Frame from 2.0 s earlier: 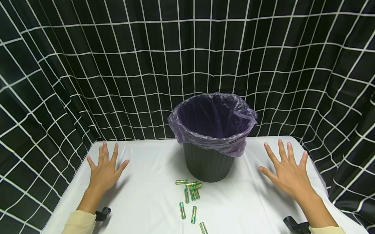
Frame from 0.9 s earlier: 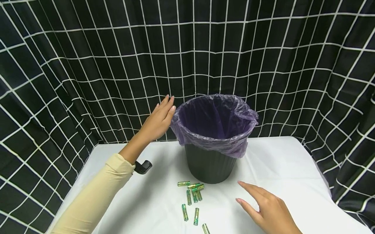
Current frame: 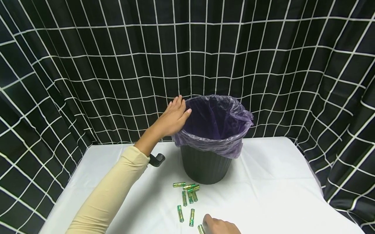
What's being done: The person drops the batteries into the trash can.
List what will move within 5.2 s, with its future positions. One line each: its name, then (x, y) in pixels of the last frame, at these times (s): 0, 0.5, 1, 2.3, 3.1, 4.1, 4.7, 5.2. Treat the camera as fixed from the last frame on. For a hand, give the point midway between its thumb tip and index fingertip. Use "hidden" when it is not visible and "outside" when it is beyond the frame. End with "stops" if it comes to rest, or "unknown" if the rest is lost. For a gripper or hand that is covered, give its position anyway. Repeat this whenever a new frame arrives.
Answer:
green and gold battery: (202, 230) (200, 231) (204, 223) (212, 178) (217, 143) (212, 126) hidden hidden
right hand: (207, 226) (208, 231) (215, 216) (223, 172) (227, 140) (222, 126) (223, 127) (222, 136)

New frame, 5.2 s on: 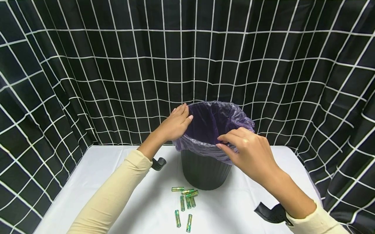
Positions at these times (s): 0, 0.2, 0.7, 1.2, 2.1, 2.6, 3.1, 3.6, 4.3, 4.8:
green and gold battery: (189, 223) (189, 223) (189, 223) (189, 223) (189, 223) (189, 223) (189, 223) (189, 223) (198, 225) (199, 226)
right hand: (224, 141) (222, 150) (219, 172) (218, 186) (206, 203) (204, 207) (200, 210) (196, 214) (204, 217) (204, 217)

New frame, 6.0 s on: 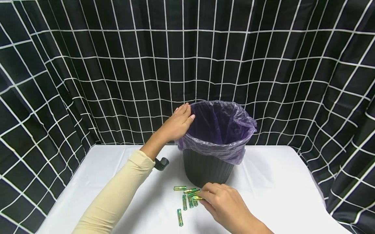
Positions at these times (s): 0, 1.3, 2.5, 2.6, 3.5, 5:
green and gold battery: (199, 198) (204, 164) (207, 134) (209, 132) (219, 119) hidden
right hand: (206, 191) (211, 159) (216, 131) (217, 130) (225, 120) (220, 131)

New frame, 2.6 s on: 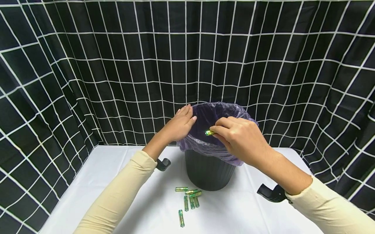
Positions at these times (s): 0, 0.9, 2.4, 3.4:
green and gold battery: (211, 133) (221, 120) hidden hidden
right hand: (219, 131) (227, 121) (222, 132) (203, 176)

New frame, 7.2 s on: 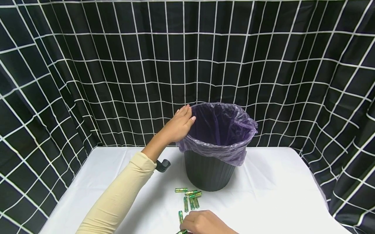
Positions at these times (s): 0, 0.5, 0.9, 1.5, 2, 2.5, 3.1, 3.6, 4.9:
green and gold battery: hidden (189, 209) (195, 192) (203, 171) (210, 153) (213, 141) (217, 130) (219, 128) hidden

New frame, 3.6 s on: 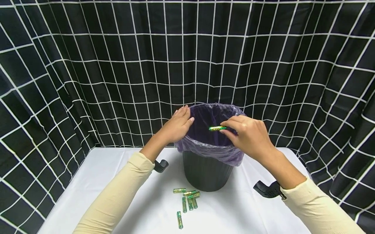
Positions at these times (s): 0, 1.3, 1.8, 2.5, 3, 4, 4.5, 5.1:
right hand: (227, 127) (227, 125) (225, 131) (224, 143) (225, 151) (205, 182) (199, 187) (199, 192)

